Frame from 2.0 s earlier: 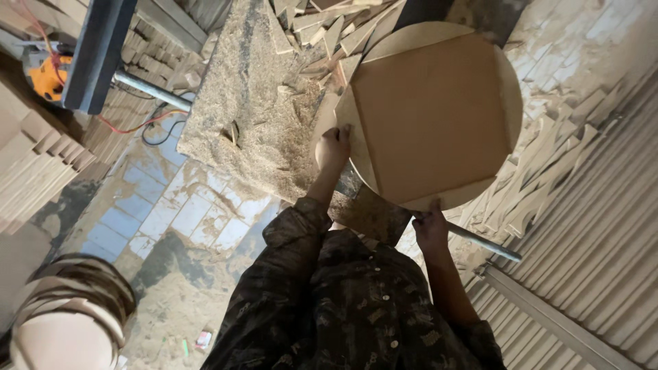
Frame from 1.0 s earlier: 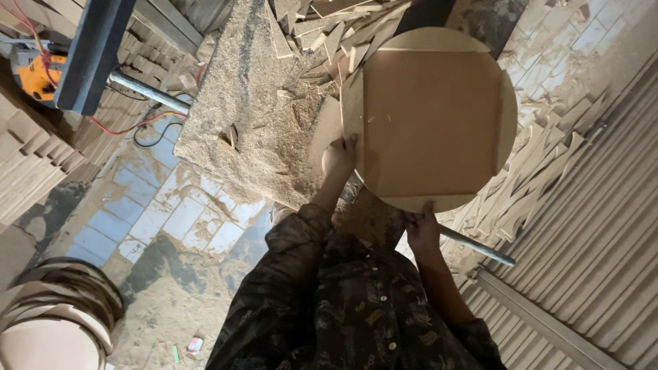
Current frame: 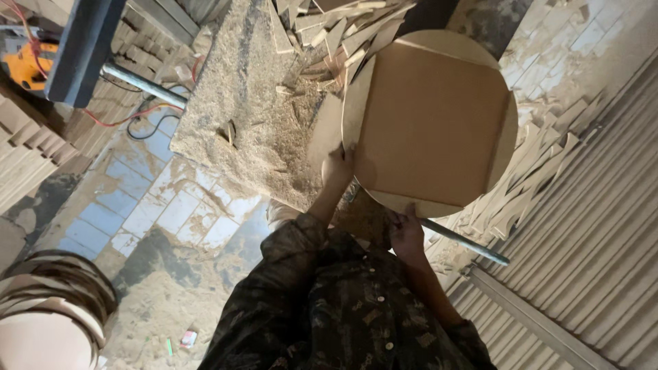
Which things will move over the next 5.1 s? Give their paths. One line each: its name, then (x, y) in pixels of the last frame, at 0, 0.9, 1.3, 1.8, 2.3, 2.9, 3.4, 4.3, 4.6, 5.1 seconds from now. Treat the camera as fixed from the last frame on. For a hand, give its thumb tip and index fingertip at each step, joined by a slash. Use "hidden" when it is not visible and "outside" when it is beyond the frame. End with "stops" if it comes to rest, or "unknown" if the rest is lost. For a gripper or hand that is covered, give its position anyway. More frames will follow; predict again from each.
round wooden board with edge strips: (431, 124) (432, 120) (436, 151) (447, 176) outside outside (27, 336) stops
square wooden board with edge strips: hidden hidden outside outside outside outside outside outside outside (13, 157)
left hand: (355, 141)/(351, 143) (355, 108)/(349, 123) (365, 148)/(359, 160) (230, 366)/outside outside outside outside outside outside outside
right hand: (412, 198)/(398, 193) (393, 188)/(380, 185) (420, 209)/(403, 199) (420, 251)/(427, 229) outside outside outside outside outside outside

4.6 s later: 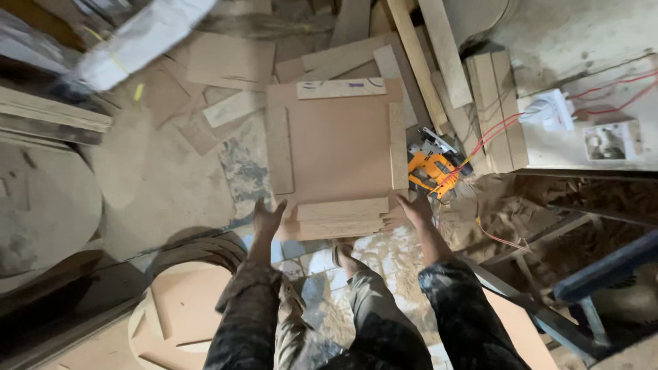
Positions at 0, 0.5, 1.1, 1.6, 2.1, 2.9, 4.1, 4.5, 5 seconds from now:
square wooden board with edge strips: (337, 146) (350, 196) (395, 271) outside (559, 340) outside outside outside outside
left hand: (296, 188)/(259, 183) (329, 208)/(307, 209) (346, 318)/(337, 317) outside outside outside outside outside outside
right hand: (385, 184)/(418, 166) (423, 206)/(438, 213) outside outside outside outside outside outside outside

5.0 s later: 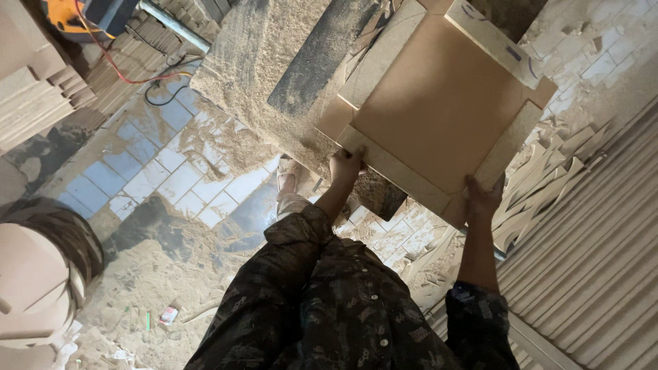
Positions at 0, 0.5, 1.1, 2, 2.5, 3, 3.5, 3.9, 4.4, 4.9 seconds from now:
square wooden board with edge strips: (437, 106) (436, 107) (433, 104) (464, 62) (467, 58) (458, 81) (437, 107) (437, 104) (440, 108) (433, 108)
left hand: (366, 143)/(361, 152) (361, 136)/(359, 144) (364, 127)/(358, 137) (389, 73)/(381, 82) (400, 47)/(390, 66) (388, 77)/(378, 89) (364, 109)/(358, 128) (364, 98)/(358, 115) (360, 101)/(355, 121) (359, 84)/(351, 105)
right hand: (466, 171)/(499, 155) (459, 174)/(492, 161) (454, 172)/(481, 163) (472, 139)/(504, 133) (480, 113)/(518, 106) (464, 141)/(506, 136) (446, 170)/(479, 165) (443, 168)/(481, 165) (440, 173)/(476, 173) (426, 170)/(463, 173)

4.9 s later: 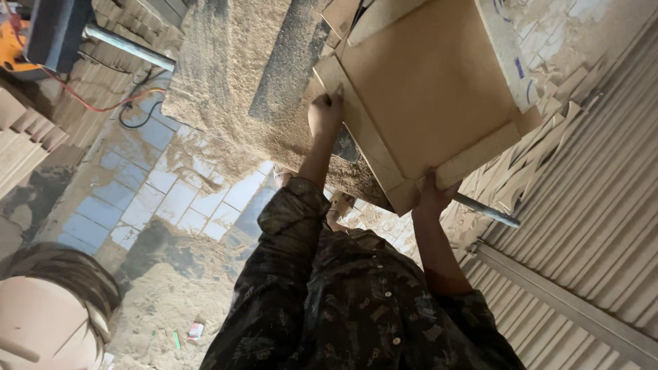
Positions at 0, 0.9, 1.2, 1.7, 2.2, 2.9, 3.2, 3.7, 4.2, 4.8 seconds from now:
square wooden board with edge strips: (427, 90) (441, 56) (445, 55) (432, 80) (430, 83) (441, 62) (433, 83) stops
left hand: (343, 77)/(338, 101) (373, 68)/(363, 79) (375, 71)/(363, 87) (354, 91)/(348, 106) (351, 126)/(337, 122) (359, 87)/(348, 100) (346, 115)/(336, 132) (332, 98)/(323, 105) (328, 64)/(319, 81) (313, 110)/(309, 134)
right hand: (430, 157)/(468, 153) (432, 117)/(456, 124) (432, 123)/(456, 128) (447, 151)/(451, 146) (431, 161)/(429, 158) (433, 135)/(426, 135) (421, 160)/(420, 157) (402, 154)/(392, 154) (413, 155)/(396, 155) (413, 157)/(404, 151)

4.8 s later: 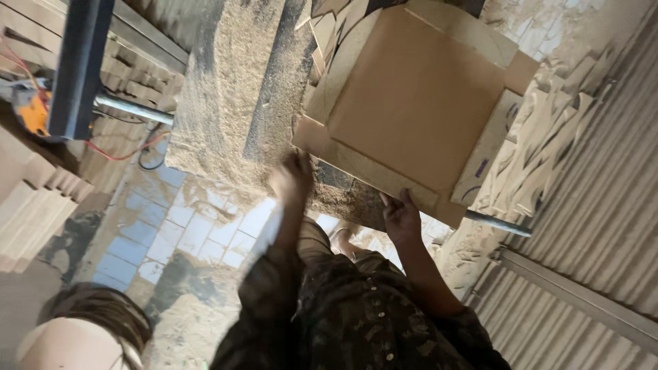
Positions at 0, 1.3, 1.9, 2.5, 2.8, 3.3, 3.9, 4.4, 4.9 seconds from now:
square wooden board with edge strips: (416, 108) (420, 112) (417, 114) (415, 112) (414, 112) (413, 113) (428, 73) (419, 103) (417, 108)
left hand: (305, 146)/(304, 168) (337, 159)/(338, 172) (336, 144)/(339, 161) (332, 136)/(334, 154) (328, 133)/(329, 149) (343, 148)/(338, 154) (354, 68)/(344, 81) (339, 123)/(336, 142) (330, 121)/(330, 133)
right hand: (406, 181)/(398, 174) (477, 192)/(463, 190) (457, 180)/(451, 184) (450, 185)/(445, 185) (443, 189)/(438, 184) (430, 194)/(426, 191) (427, 145)/(419, 155) (420, 189)/(415, 194) (436, 180)/(431, 184)

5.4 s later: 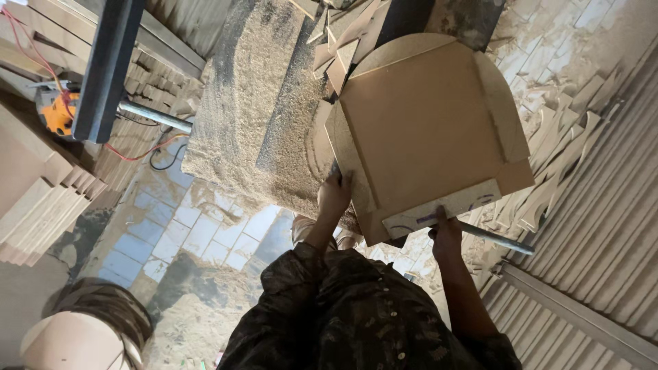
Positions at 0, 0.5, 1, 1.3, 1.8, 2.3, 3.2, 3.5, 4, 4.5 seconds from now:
square wooden board with edge strips: (424, 131) (424, 126) (432, 108) (427, 126) (422, 127) (419, 129) (421, 126) (419, 130) stops
left hand: (350, 170)/(346, 175) (346, 146)/(340, 159) (358, 113)/(350, 124) (351, 136)/(347, 152) (344, 158)/(333, 164) (335, 145)/(326, 154) (331, 127)/(324, 134) (332, 128)/(325, 136) (322, 132)/(315, 138) (357, 180)/(357, 190)
right hand: (439, 203)/(437, 206) (426, 195)/(422, 202) (433, 170)/(429, 170) (429, 188)/(427, 190) (411, 199)/(410, 201) (396, 193)/(396, 188) (383, 189)/(378, 185) (418, 201)/(405, 194) (414, 196)/(413, 192) (416, 202)/(411, 192)

